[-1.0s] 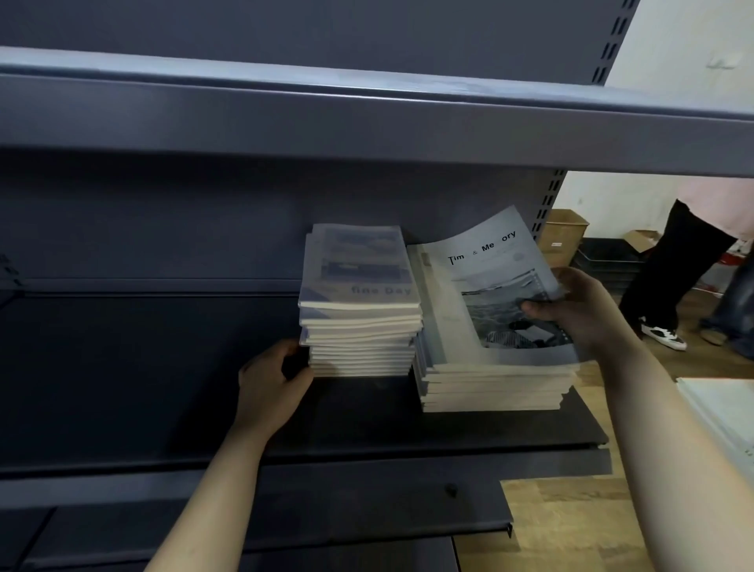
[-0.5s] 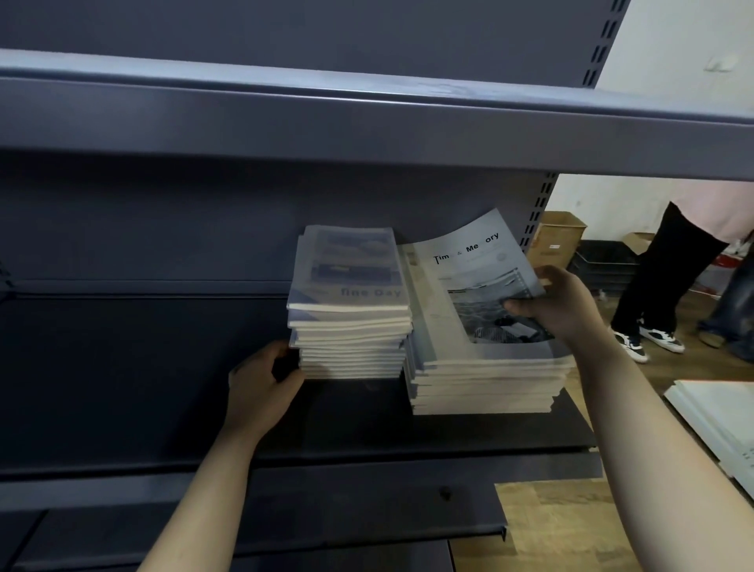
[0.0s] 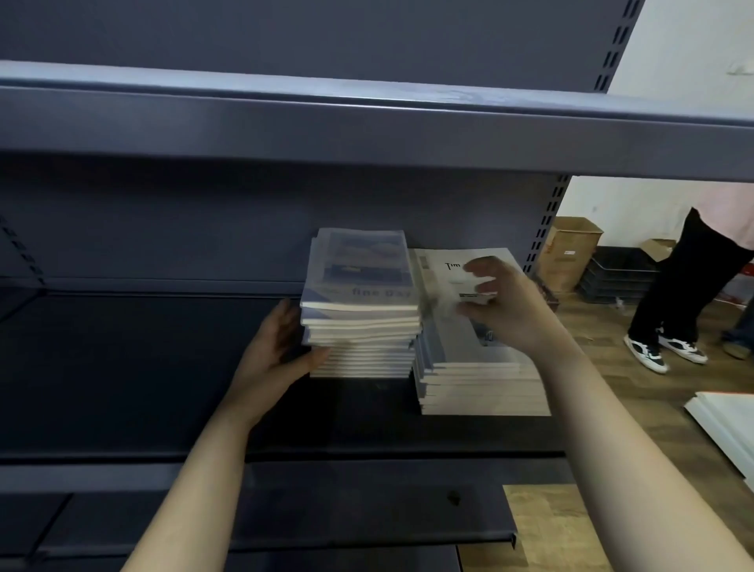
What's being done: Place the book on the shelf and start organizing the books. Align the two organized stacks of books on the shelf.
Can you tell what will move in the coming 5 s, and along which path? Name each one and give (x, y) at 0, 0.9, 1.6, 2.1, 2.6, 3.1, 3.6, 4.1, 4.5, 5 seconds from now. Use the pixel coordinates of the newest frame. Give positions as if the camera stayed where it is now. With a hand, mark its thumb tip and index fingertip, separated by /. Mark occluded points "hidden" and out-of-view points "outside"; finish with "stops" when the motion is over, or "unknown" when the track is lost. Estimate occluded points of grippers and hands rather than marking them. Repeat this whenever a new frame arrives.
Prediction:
white book with photo cover: (474, 304) (474, 304) (474, 304) (474, 304) (474, 304) (474, 304) (520, 310) (527, 308) (522, 308) (519, 312)
stack of white books: (478, 351) (478, 351) (478, 351) (478, 351) (478, 351) (478, 351) (545, 346) (557, 345) (554, 344) (547, 350)
left hand: (327, 358)/(299, 301) (341, 340)/(331, 299) (345, 351)/(330, 311) (341, 345)/(335, 311) (341, 348)/(333, 314) (334, 340)/(327, 357) (416, 318)/(427, 343) (439, 311)/(440, 329) (433, 309)/(443, 325) (419, 332)/(441, 344)
right hand: (456, 307)/(464, 269) (401, 339)/(403, 284) (397, 330)/(404, 276) (401, 330)/(409, 275) (431, 322)/(430, 281) (513, 330)/(504, 319) (538, 329)/(525, 327) (540, 326)/(515, 323) (555, 302)/(523, 309) (564, 336)/(523, 332)

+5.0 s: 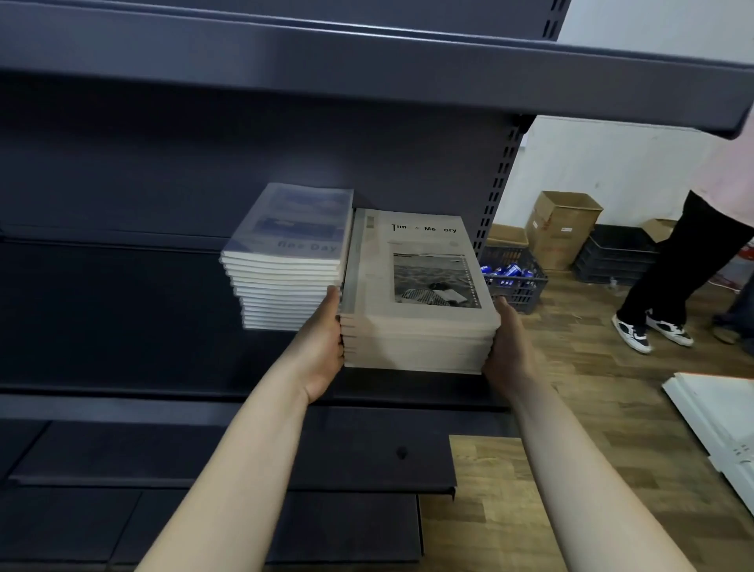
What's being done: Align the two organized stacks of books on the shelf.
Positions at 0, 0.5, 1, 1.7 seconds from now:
left hand: (335, 284)/(367, 299) (375, 326)/(378, 320) (370, 337)/(370, 327) (354, 369)/(358, 334)
right hand: (492, 297)/(456, 293) (501, 307)/(463, 312) (460, 340)/(459, 319) (462, 377)/(463, 336)

